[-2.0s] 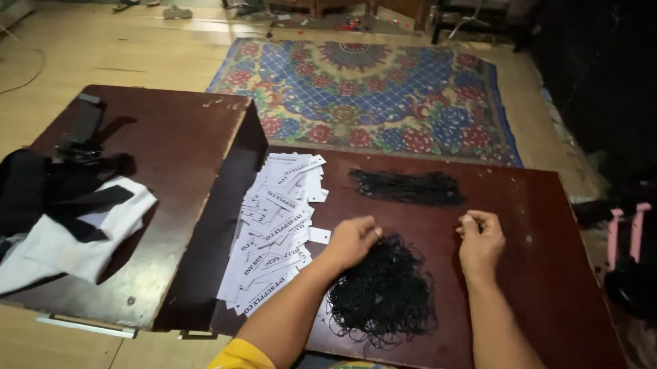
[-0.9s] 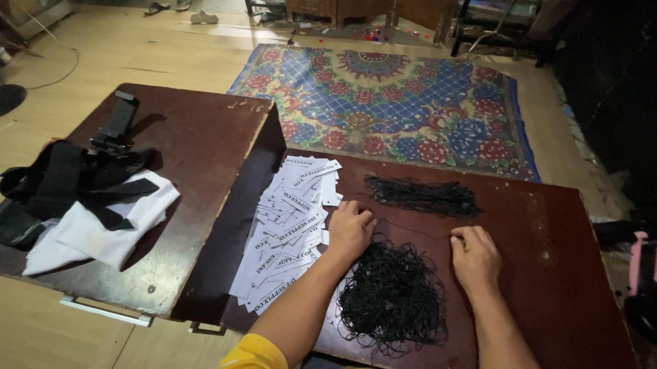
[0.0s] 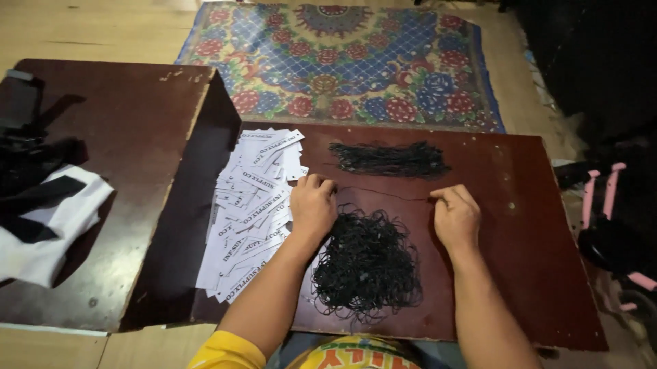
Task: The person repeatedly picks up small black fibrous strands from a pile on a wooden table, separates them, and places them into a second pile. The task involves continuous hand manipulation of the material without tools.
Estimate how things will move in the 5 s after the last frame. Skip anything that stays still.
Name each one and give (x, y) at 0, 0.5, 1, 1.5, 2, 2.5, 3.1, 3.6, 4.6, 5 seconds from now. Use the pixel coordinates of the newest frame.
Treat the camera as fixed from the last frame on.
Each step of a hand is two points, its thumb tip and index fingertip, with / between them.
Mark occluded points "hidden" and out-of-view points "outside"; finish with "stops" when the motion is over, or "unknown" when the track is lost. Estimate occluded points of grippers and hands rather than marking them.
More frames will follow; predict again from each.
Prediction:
thin black string: (383, 194) (383, 194) (387, 178) hidden hidden hidden hidden hidden hidden hidden
left hand: (332, 193)/(334, 190) (343, 205)/(340, 191) (355, 201)/(342, 179) (361, 201)/(344, 174) (359, 199)/(349, 193) (375, 228)/(353, 219) (369, 217)/(369, 214) (364, 220)/(355, 220) (361, 228)/(369, 223) (361, 228)/(369, 223)
right hand: (442, 202)/(432, 196) (439, 207)/(426, 201) (425, 203)/(434, 187) (421, 203)/(435, 184) (399, 217)/(394, 208) (388, 234)/(381, 223) (390, 222)/(384, 220) (382, 229)/(379, 227) (391, 221)/(382, 219) (389, 224)/(390, 224)

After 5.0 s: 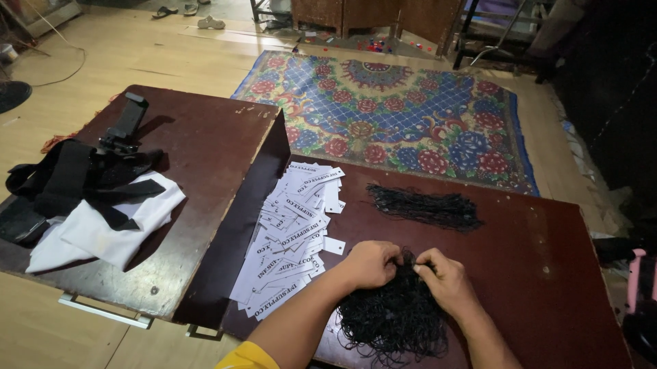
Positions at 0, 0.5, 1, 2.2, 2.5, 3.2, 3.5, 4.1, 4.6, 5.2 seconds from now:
thin black string: hidden hidden hidden hidden hidden (430, 260) (434, 251) (434, 244) (436, 245) (448, 258)
left hand: (390, 267)/(399, 263) (391, 268)/(399, 264) (390, 267)/(399, 264) (406, 259)/(404, 246) (422, 291)/(425, 241) (415, 276)/(422, 275) (412, 267)/(415, 269) (404, 251)/(405, 262) (405, 253)/(404, 264) (413, 269)/(406, 279)
right hand: (418, 267)/(419, 267) (420, 268)/(413, 262) (425, 262)/(426, 265) (426, 260)/(426, 263) (422, 264)/(421, 266) (446, 252)/(444, 249) (466, 246)/(464, 245) (474, 243)/(473, 242) (477, 243)/(476, 243) (493, 243)/(492, 241)

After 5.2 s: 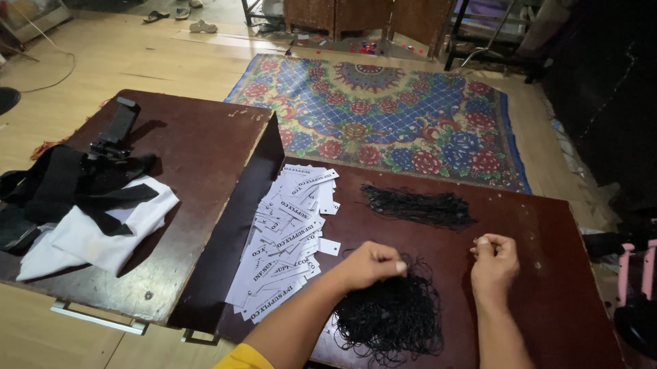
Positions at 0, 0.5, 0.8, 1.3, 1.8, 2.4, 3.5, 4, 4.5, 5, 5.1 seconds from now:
thin black string: (441, 256) (439, 255) (430, 247) (415, 234) (409, 234) (412, 236) hidden hidden hidden hidden hidden
left hand: (406, 268)/(400, 278) (414, 276)/(403, 269) (417, 288)/(425, 253) (372, 227)/(369, 228) (364, 225)/(365, 219) (374, 240)/(373, 225) (389, 240)/(373, 214) (391, 241)/(384, 234) (403, 262)/(383, 251) (389, 267)/(390, 259) (395, 260)/(389, 251)
right hand: (485, 240)/(484, 239) (474, 244)/(474, 241) (424, 262)/(424, 259) (469, 244)/(470, 241) (455, 249)/(456, 245) (460, 257)/(449, 248) (452, 250)/(461, 236) (416, 275)/(417, 268) (416, 279)/(420, 279) stops

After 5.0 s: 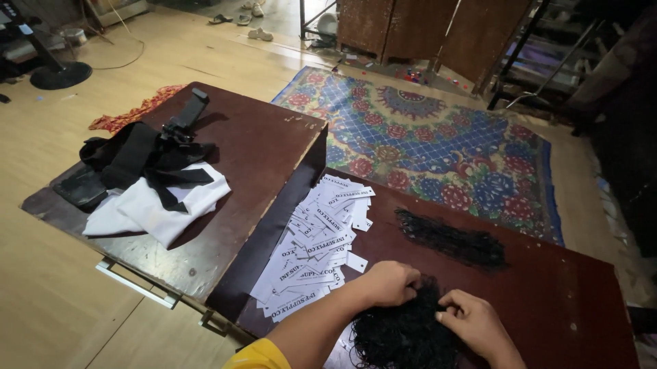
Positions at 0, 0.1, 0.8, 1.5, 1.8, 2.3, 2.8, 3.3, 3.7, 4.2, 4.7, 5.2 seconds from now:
left hand: (411, 294)/(413, 287) (419, 288)/(414, 279) (408, 295)/(416, 290) (416, 291)/(426, 276) (419, 286)/(419, 278) (435, 293)/(439, 289) (437, 307)/(433, 297) (433, 293)/(427, 289) (432, 295)/(437, 285) (438, 292)/(442, 268) (438, 305)/(440, 309) (422, 309)/(427, 289)
right hand: (440, 311)/(441, 312) (440, 311)/(440, 310) (440, 312)/(437, 310) (456, 287)/(452, 278) (428, 302)/(434, 307) (417, 330)/(418, 334) (438, 300)/(440, 306) (434, 317)/(440, 328) (434, 300)/(433, 297) (445, 300)/(448, 309) (480, 287)/(478, 289) (504, 289)/(504, 283)

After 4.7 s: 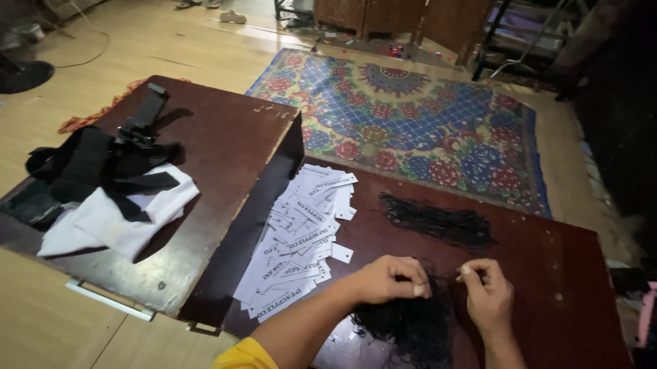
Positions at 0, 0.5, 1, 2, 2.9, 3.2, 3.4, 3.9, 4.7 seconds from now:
thin black string: (446, 278) (456, 279) (441, 280) (458, 287) (463, 269) (427, 248) (427, 247) (429, 244) (428, 242)
left hand: (425, 291)/(427, 295) (410, 295)/(415, 273) (407, 295)/(415, 296) (431, 305)/(430, 309) (419, 256)/(426, 265) (392, 234)/(385, 239) (407, 264)/(404, 264) (389, 235)/(380, 238) (380, 242)/(385, 230)
right hand: (468, 267)/(466, 269) (491, 267)/(491, 261) (468, 270)/(461, 264) (487, 268)/(488, 261) (509, 263)/(506, 258) (467, 263)/(463, 261) (461, 270)/(452, 265) (472, 263)/(471, 261) (481, 273)/(470, 263)

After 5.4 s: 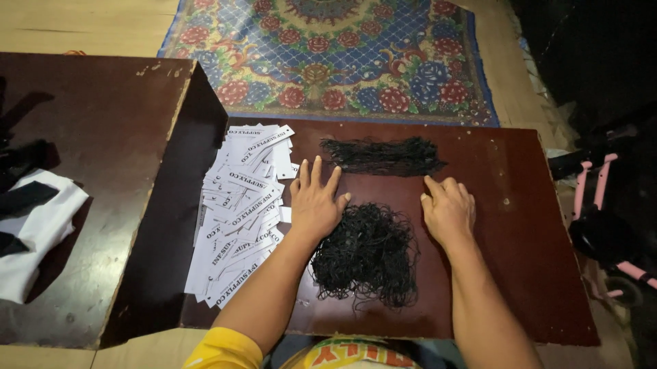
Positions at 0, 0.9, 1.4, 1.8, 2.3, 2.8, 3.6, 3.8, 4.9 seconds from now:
thin black string: hidden hidden hidden hidden hidden (382, 207) (380, 192) stops
left hand: (348, 196)/(337, 170) (352, 202)/(342, 209) (358, 207)/(363, 199) (379, 238)/(382, 204) (369, 218)/(366, 223) (357, 212)/(357, 212) (332, 188)/(325, 188) (334, 189)/(325, 189) (338, 199)/(336, 192)
right hand: (424, 196)/(427, 181) (357, 238)/(360, 242) (375, 229)/(375, 229) (378, 224)/(373, 219) (391, 216)/(386, 213) (415, 199)/(411, 195) (434, 189)/(433, 184) (428, 190)/(430, 185) (438, 204)/(426, 201)

